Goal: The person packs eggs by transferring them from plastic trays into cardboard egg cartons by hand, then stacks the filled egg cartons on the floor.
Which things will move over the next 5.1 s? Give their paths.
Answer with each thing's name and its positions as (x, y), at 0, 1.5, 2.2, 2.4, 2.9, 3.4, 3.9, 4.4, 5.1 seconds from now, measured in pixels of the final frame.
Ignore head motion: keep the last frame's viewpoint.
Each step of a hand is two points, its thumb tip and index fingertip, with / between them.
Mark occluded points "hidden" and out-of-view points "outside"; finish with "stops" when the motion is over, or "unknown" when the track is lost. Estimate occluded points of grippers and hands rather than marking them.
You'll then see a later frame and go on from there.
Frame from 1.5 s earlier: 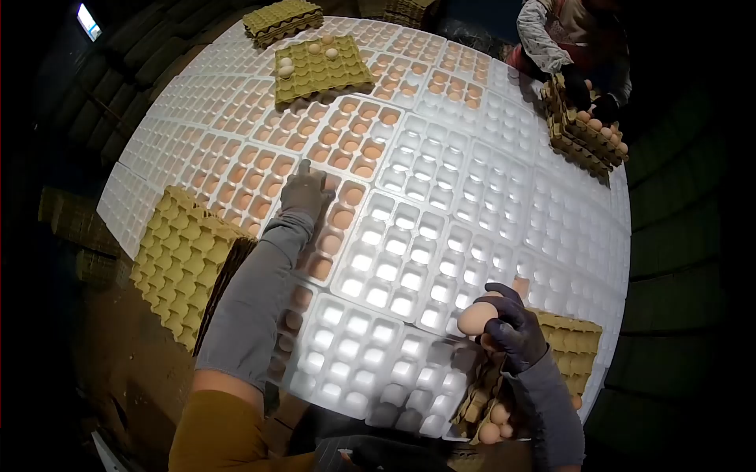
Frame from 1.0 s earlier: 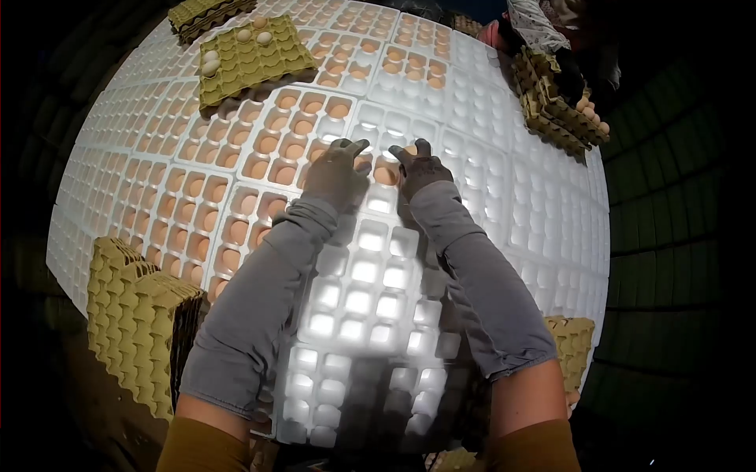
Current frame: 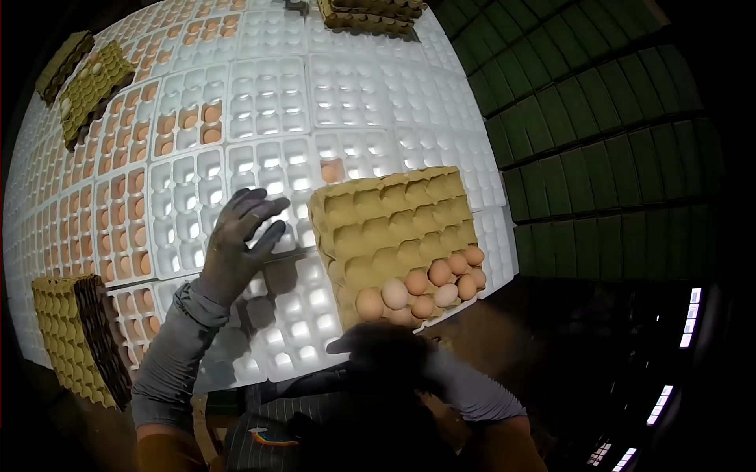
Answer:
handful of brown eggs: (385, 302) (401, 313) (149, 173) (149, 171) (158, 183) (168, 184) stops
handful of brown eggs: (426, 287) (449, 290) (209, 147) (193, 151) (179, 133) hidden hidden hidden hidden
handful of brown eggs: hidden hidden hidden hidden hidden (440, 279) (472, 286) (486, 292) (495, 288)
handful of brown eggs: hidden hidden hidden hidden hidden (463, 258) (493, 261) (482, 263) (519, 269)
left hand: (279, 227)/(284, 204) (421, 331)/(403, 304) (159, 182)/(144, 166) (156, 178)/(147, 163) (183, 184)/(172, 163) (201, 184)/(198, 164) (453, 283)/(451, 255) (464, 286)/(448, 272) (473, 295)/(477, 272)
right hand: (352, 369)/(331, 353) (449, 311)/(443, 286) (207, 174)/(210, 144) (194, 168)/(184, 150) (181, 130)/(169, 113) (319, 340)/(300, 326) (481, 261)/(480, 242) (466, 272)/(458, 241) (494, 286)/(498, 256)

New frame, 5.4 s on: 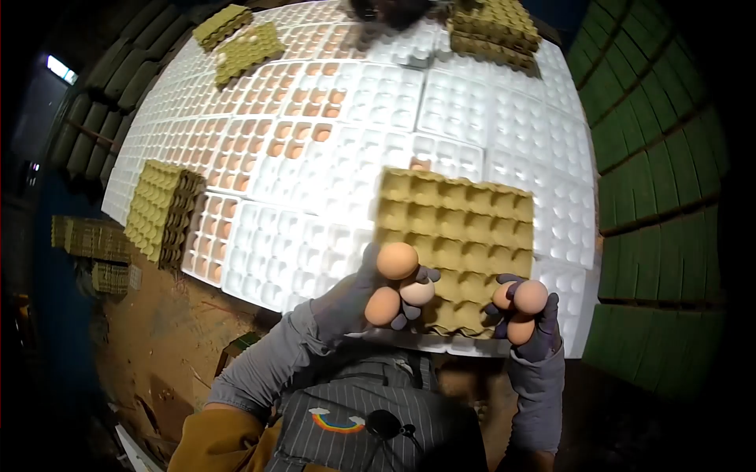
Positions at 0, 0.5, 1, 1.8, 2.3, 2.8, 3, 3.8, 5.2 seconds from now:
yellow cardboard egg tray: (456, 250) (456, 250) (456, 250) (444, 251) (399, 178) (143, 206) (165, 207) (149, 207) (149, 207)
handful of brown eggs: (397, 283) (249, 157) (238, 155) hidden hidden hidden hidden hidden hidden
handful of brown eggs: (521, 307) (301, 143) (275, 159) hidden hidden hidden hidden hidden hidden
handful of brown eggs: hidden hidden hidden hidden hidden hidden hidden (405, 206) (380, 236)
handful of brown eggs: hidden hidden hidden hidden hidden hidden hidden (430, 187) (427, 232)
left hand: (374, 243)/(430, 276) (262, 170)/(256, 155) (253, 164)/(253, 151) (309, 173)/(306, 145) (263, 260)/(225, 213) (125, 244)/(123, 250) (146, 243)/(130, 251) (408, 186)/(414, 169) (367, 229)/(367, 225)
right hand: (554, 291)/(505, 280) (304, 162)/(315, 142) (287, 180)/(284, 163) (509, 287)/(528, 266) (456, 285)/(479, 252) (205, 283)/(215, 244) (229, 292)/(233, 255) (428, 190)/(424, 163) (424, 248)/(428, 226)

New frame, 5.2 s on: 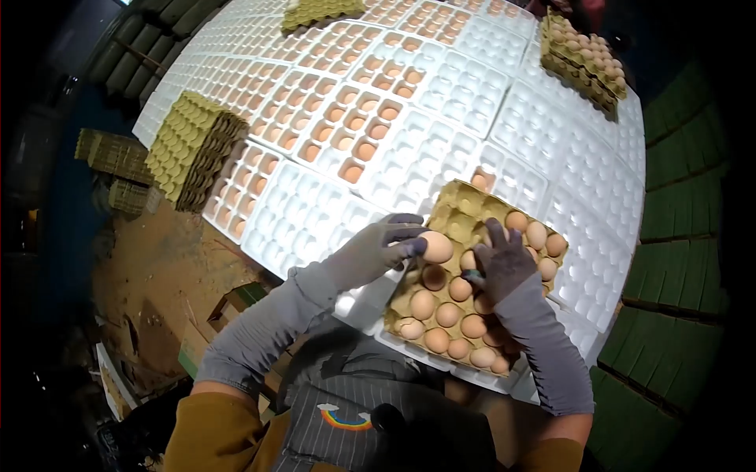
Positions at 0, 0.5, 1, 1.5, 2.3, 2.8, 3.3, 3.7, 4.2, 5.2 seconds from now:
handful of brown eggs: (430, 248) (275, 187) (283, 189) (292, 187) (292, 187) (292, 187) (292, 187) (292, 187) (292, 187) hidden
handful of brown eggs: (477, 257) (330, 205) (299, 164) hidden hidden hidden hidden hidden hidden hidden
handful of brown eggs: hidden hidden hidden hidden (423, 314) (510, 205) (448, 230) (266, 238) (268, 222) hidden
handful of brown eggs: hidden hidden hidden hidden (456, 317) (469, 329) (497, 347) (337, 255) (301, 229) hidden
left hand: (425, 246)/(422, 235) (270, 194)/(265, 174) (270, 203)/(272, 183) (323, 207)/(328, 181) (425, 315)/(431, 282) (521, 238)/(523, 221) (452, 226)/(467, 216) (268, 244)/(269, 230) (274, 238)/(278, 216) (529, 252)/(537, 227)
right hand: (470, 273)/(480, 252) (327, 218)/(326, 200) (297, 160)/(297, 141) (314, 269)/(308, 246) (453, 330)/(463, 309) (439, 346)/(445, 319) (506, 352)/(486, 333) (328, 277)/(340, 255) (292, 249)/(294, 224) (508, 345)/(516, 338)

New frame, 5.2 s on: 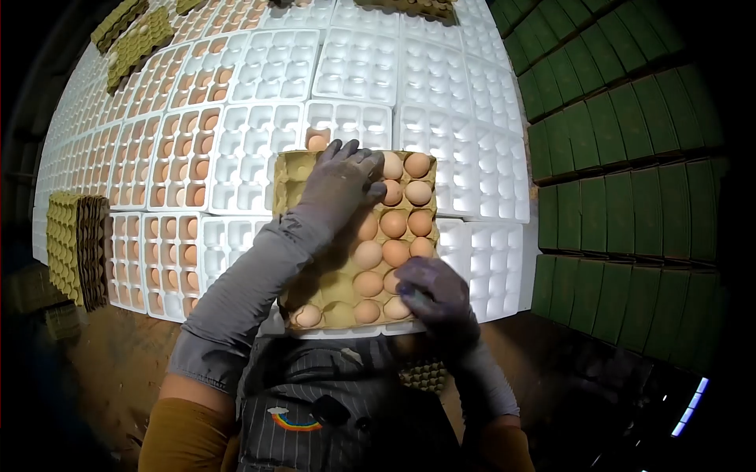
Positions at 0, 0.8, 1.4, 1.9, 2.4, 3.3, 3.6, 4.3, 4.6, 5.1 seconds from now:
handful of brown eggs: (376, 172) (393, 173) (396, 189) (283, 328) (154, 304) hidden hidden hidden hidden hidden
handful of brown eggs: hidden (421, 189) (422, 212) (398, 274) (240, 326) hidden hidden hidden hidden hidden
handful of brown eggs: hidden hidden hidden hidden hidden (309, 261) (359, 244) (362, 254) (373, 258) (327, 299)
handful of brown eggs: hidden hidden hidden hidden hidden (333, 265) (388, 235) (395, 248) (422, 241) (432, 238)
left hand: (381, 187)/(380, 157) (395, 165)/(389, 151) (393, 192)/(391, 175) (261, 335)/(275, 322) (169, 315)/(158, 296) (242, 294)/(244, 273) (363, 228)/(370, 204) (370, 225)/(356, 222) (373, 270)/(366, 241) (303, 276)/(332, 285)
right hand: (399, 291)/(401, 281) (419, 206)/(421, 172) (419, 238)/(421, 210) (385, 252)/(363, 258) (237, 343)/(238, 321) (267, 339)/(252, 327) (396, 238)/(391, 209) (399, 263)/(402, 242) (420, 246)/(411, 223) (427, 262)/(428, 232)

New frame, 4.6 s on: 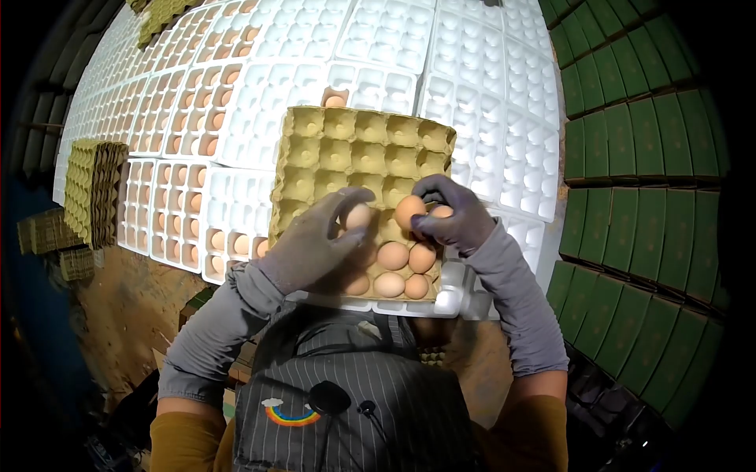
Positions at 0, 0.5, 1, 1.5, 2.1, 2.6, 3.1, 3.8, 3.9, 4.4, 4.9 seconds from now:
handful of brown eggs: (357, 222) (297, 257) (179, 235) (183, 203) hidden hidden hidden hidden hidden hidden hidden
handful of brown eggs: (421, 214) (437, 215) (237, 291) (253, 223) (242, 203) hidden hidden hidden hidden hidden hidden
handful of brown eggs: hidden (370, 284) (370, 284) (370, 284) (370, 284) (373, 285) (382, 280) (292, 287) (271, 279) (219, 142) (241, 125)
handful of brown eggs: hidden (410, 265) (410, 265) (410, 265) (410, 265) (437, 248) (427, 267) (434, 271) (399, 257) (247, 134) (242, 129)
left hand: (361, 237)/(359, 205) (279, 229)/(317, 247) (200, 246)/(193, 224) (208, 218)/(214, 198) (218, 190)/(219, 166) (354, 299)/(360, 278) (395, 301)/(390, 264) (265, 261)/(307, 274) (248, 256)/(284, 259) (211, 150)/(206, 133) (241, 115)/(245, 88)
right hand: (417, 220)/(414, 194) (428, 241)/(434, 208) (239, 306)/(228, 286) (250, 238)/(245, 213) (243, 279)/(234, 268) (447, 255)/(444, 229) (427, 276)/(437, 247) (461, 251)/(418, 253) (429, 231)/(381, 239) (252, 153)/(243, 138) (244, 122)/(243, 100)

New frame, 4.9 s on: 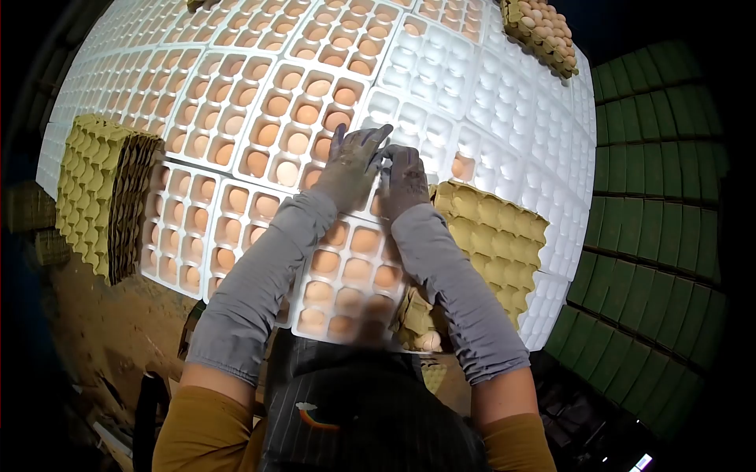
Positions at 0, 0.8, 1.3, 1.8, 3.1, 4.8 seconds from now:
yellow cardboard egg tray: (484, 260) (484, 266) (358, 177) (278, 105) outside outside
stack of cardboard trays with eggs: hidden hidden (480, 270) (480, 270) (480, 270) (503, 292)
handful of brown eggs: (387, 183) (431, 235) hidden hidden hidden hidden
cracked pale egg: (428, 341) (433, 352) (341, 352) (172, 219) hidden hidden
left hand: (378, 161)/(388, 129) (463, 315)/(435, 272) (301, 323)/(227, 248) (117, 157)/(119, 100) (89, 164)/(66, 150) (450, 306)/(453, 278)
right hand: (381, 170)/(386, 144) (472, 372)/(484, 352) (352, 387)/(346, 361) (345, 184)/(351, 163) outside (544, 305)/(542, 287)

